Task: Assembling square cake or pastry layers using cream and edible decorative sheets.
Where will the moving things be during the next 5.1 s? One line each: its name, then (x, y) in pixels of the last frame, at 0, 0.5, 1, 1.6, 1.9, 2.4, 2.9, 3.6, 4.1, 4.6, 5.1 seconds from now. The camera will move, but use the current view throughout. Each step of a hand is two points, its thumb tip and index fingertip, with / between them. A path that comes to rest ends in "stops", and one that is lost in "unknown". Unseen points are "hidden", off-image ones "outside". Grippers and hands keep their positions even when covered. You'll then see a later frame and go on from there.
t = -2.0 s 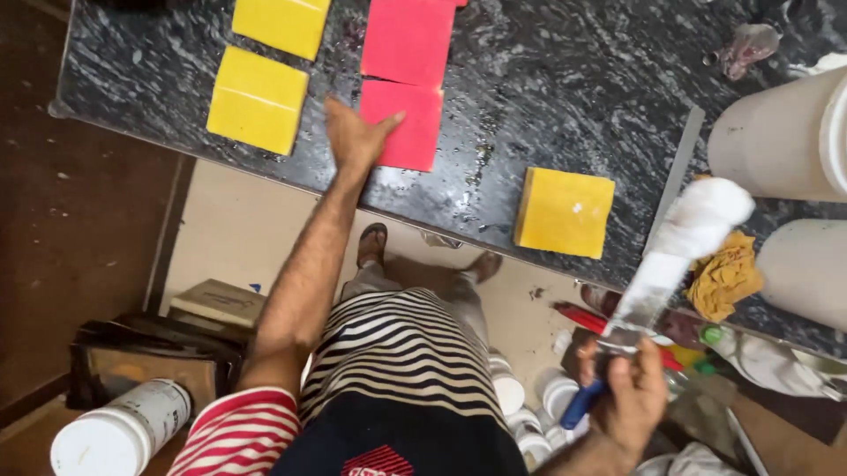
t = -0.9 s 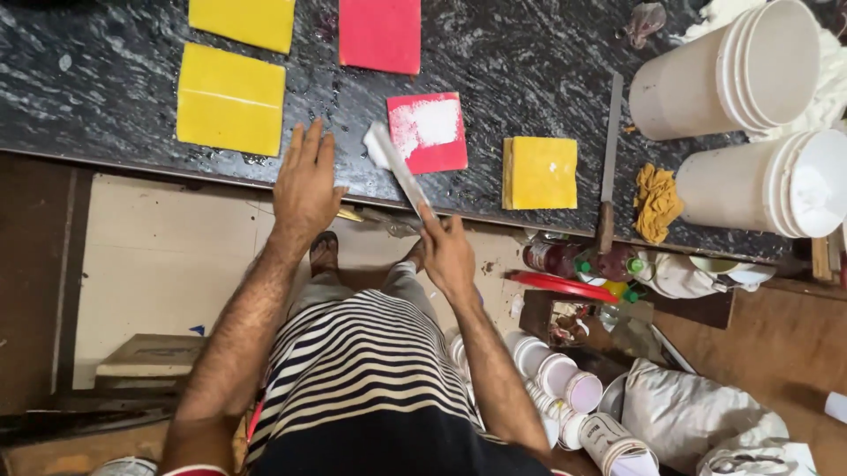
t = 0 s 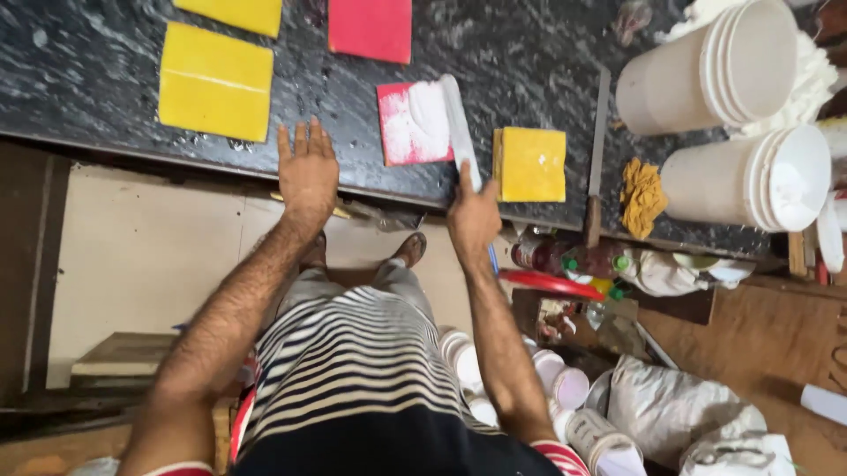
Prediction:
blue-handled icing spatula: (466, 156) (436, 179) (401, 207) (535, 185) (539, 178) (495, 187) (495, 187) (533, 190) (550, 195) (465, 172) (425, 197)
pink square cake layer: (371, 26) (371, 26) (384, 51) (369, 76) (372, 96) (396, 168) (373, 156) (413, 145) stops
left hand: (323, 165)/(322, 133) (353, 130)/(328, 90) (384, 33)/(353, 19) (360, 68)/(355, 50) (347, 95)/(357, 82) (382, 176)/(373, 157) (350, 165)/(316, 136) (355, 171)/(329, 135) (360, 224)/(332, 176) (341, 210)/(337, 157) (341, 212)/(336, 156)
right hand: (458, 193)/(464, 167) (434, 224)/(437, 196) (415, 247)/(418, 217) (522, 208)/(546, 184) (527, 190)/(549, 171) (418, 163)/(420, 149) (401, 156)/(415, 144) (522, 259)/(552, 241) (524, 256)/(534, 241) (461, 219)/(467, 191) (430, 255)/(432, 227)

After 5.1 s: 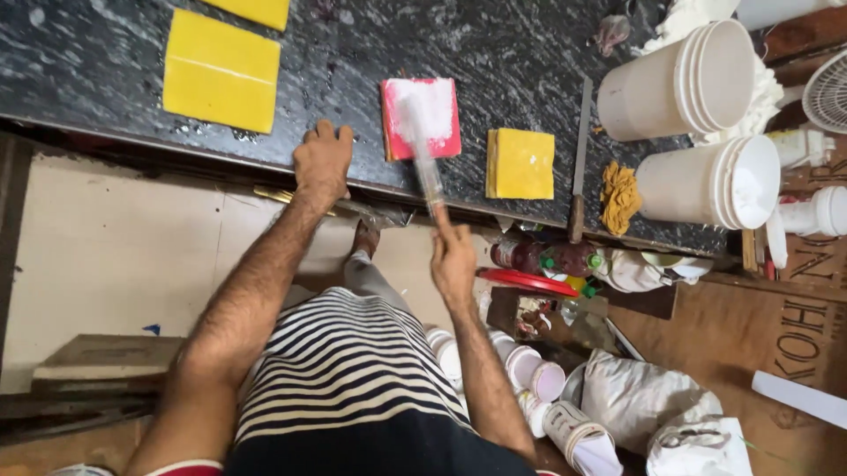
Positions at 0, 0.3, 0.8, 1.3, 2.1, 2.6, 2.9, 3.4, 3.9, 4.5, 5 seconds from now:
blue-handled icing spatula: (429, 178) (466, 173) (479, 152) (466, 168) (542, 162) (532, 163) (533, 172) stops
pink square cake layer: outside outside outside outside outside outside outside (456, 100) (454, 159) (431, 148) (400, 134)
left hand: (347, 193)/(342, 136) (346, 194)/(342, 137) (350, 192)/(343, 135) (349, 191)/(348, 140) (371, 117)/(329, 91) outside outside (437, 87)/(444, 75) (444, 157)/(456, 140) (415, 150)/(413, 133) (382, 140)/(365, 125)
right hand: (437, 235)/(438, 207) (462, 222)/(470, 193) (476, 203)/(477, 165) (466, 228)/(469, 199) (549, 189)/(570, 171) (529, 173)/(535, 160) (476, 110)/(476, 95) (480, 109)/(476, 91) (481, 157)/(472, 147) (458, 124)/(451, 119) (421, 106)/(425, 100)

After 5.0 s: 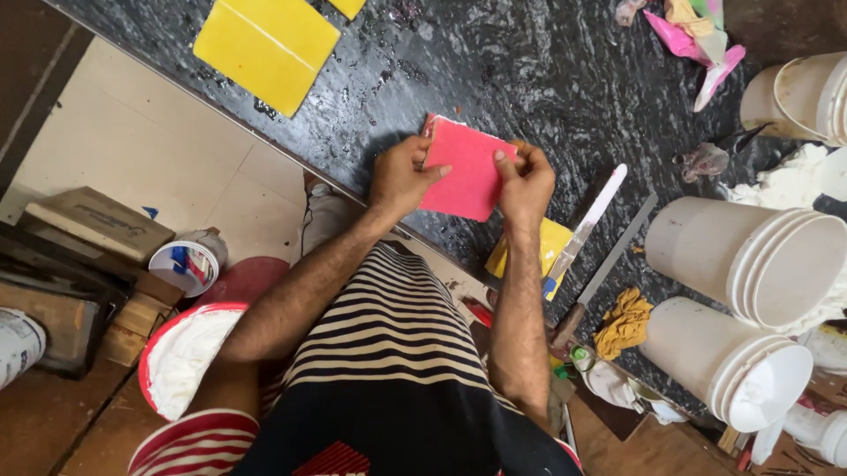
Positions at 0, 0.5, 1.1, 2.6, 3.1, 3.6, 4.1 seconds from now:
pink square cake layer: (466, 169) (461, 173) (466, 210) (451, 189) (459, 177) (467, 176) (520, 145)
left hand: (447, 169)/(436, 146) (453, 179)/(428, 122) (511, 226)/(513, 182) (446, 172)/(416, 123) (408, 159)/(407, 123) (483, 142)/(491, 108) (525, 138)/(522, 82)
right hand: (499, 152)/(505, 146) (500, 191)/(501, 170) (595, 291)/(579, 256) (482, 194)/(495, 168) (412, 216)/(453, 162) (460, 242)/(459, 233) (554, 192)/(552, 182)

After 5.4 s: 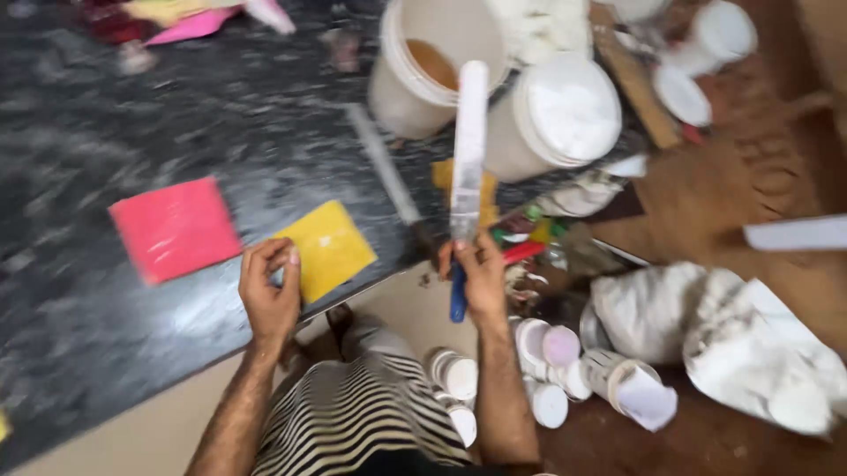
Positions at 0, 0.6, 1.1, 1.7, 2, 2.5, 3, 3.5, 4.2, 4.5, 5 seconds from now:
blue-handled icing spatula: (464, 198) (579, 253) (574, 205) (584, 257) (532, 263) (539, 277) (534, 242) (391, 283) (166, 412) (182, 375) (169, 400)
yellow square cake layer: outside outside outside outside outside outside outside (20, 418) (43, 434) (8, 437) (8, 437)
white bucket of cream: (556, 116) (530, 115) (537, 115) (540, 157) (547, 156) (539, 139) (521, 104) stops
left hand: (290, 252)/(283, 241) (530, 89)/(490, 98) (527, 82)/(498, 101) (588, 181)/(565, 144) (595, 185)/(568, 148) (546, 118)/(514, 117) (453, 183)/(443, 182) outside (13, 440)/outside outside outside
right hand: (459, 243)/(455, 234) (591, 275)/(592, 242) (595, 210)/(585, 220) (610, 274)/(593, 245) (555, 280)/(549, 259) (567, 288)/(550, 275) (566, 287)/(544, 277) (421, 347)/(396, 315) outside/(159, 456) (176, 431)/(159, 401) (176, 455)/(151, 431)

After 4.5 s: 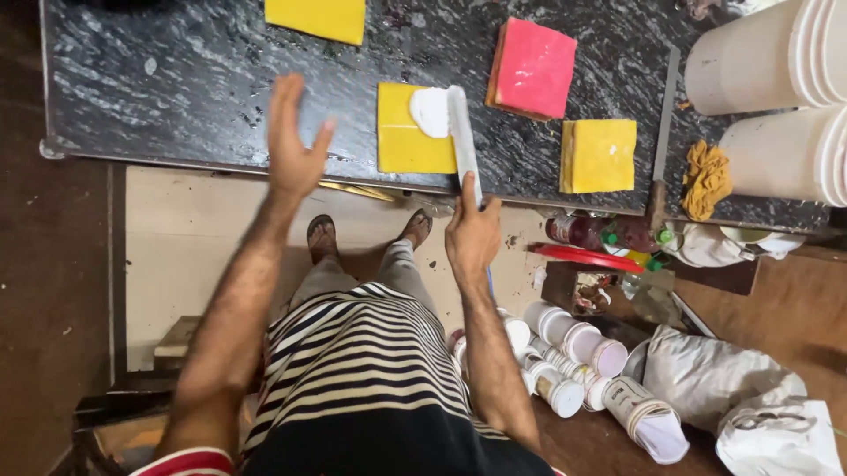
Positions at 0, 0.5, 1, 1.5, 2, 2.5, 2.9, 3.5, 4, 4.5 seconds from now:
blue-handled icing spatula: (468, 169) (430, 164) (380, 170) (383, 162) (364, 169) (632, 114) (623, 108) (442, 36) stops
yellow square cake layer: (315, 17) (315, 17) (315, 17) (315, 17) (315, 17) (315, 17) (315, 17) (292, 29) (276, 28) (275, 51)
left hand: (328, 120)/(299, 79) (285, 105)/(250, 67) (279, 99)/(241, 60) (275, 105)/(236, 65) (269, 106)/(231, 68) (268, 103)/(228, 74) (242, 104)/(211, 87) (259, 3)/outside (250, 7)/outside (235, 28)/(241, 29)
right hand: (455, 203)/(464, 174) (442, 218)/(448, 190) (404, 233)/(405, 203) (406, 225)/(406, 195) (394, 236)/(394, 202) (586, 135)/(610, 122) (614, 136)/(628, 125) (317, 20)/(331, 26) (296, 2)/(304, 21) (298, 28)/(302, 38)

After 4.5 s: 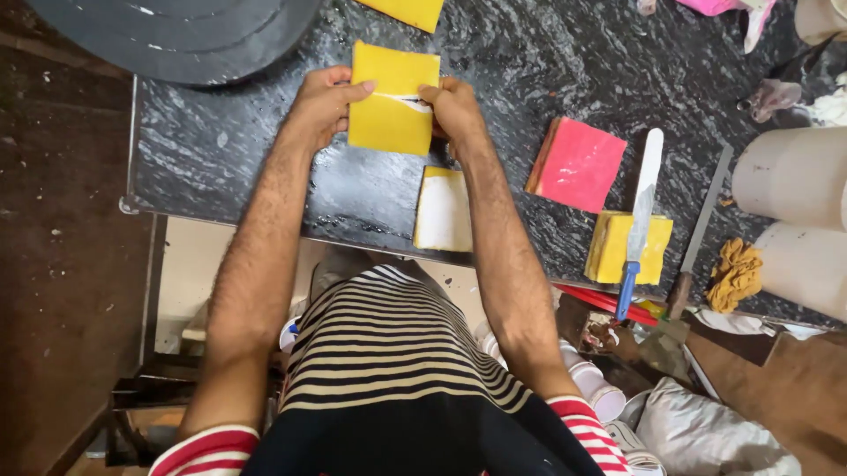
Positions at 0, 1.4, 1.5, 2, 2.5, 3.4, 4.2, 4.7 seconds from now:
blue-handled icing spatula: (639, 225) (639, 225) (639, 225) (639, 225) (639, 225) (639, 225) (767, 263) (734, 328)
yellow square cake layer: (393, 99) (480, 194) (479, 193) (482, 191) (474, 189) (492, 208) (538, 205) (538, 205)
left hand: (370, 83)/(371, 81) (460, 189)/(449, 179) (459, 187)/(446, 175) (462, 207)/(430, 156) (456, 207)/(415, 150) (499, 179)/(508, 155) (498, 250)/(509, 191) (490, 225)/(450, 165)
right hand: (424, 87)/(423, 94) (510, 185)/(505, 185) (508, 183)/(505, 183) (516, 185)/(534, 158) (504, 200)/(516, 157) (485, 238)/(505, 214) (635, 269)/(664, 262) (590, 292)/(595, 277)

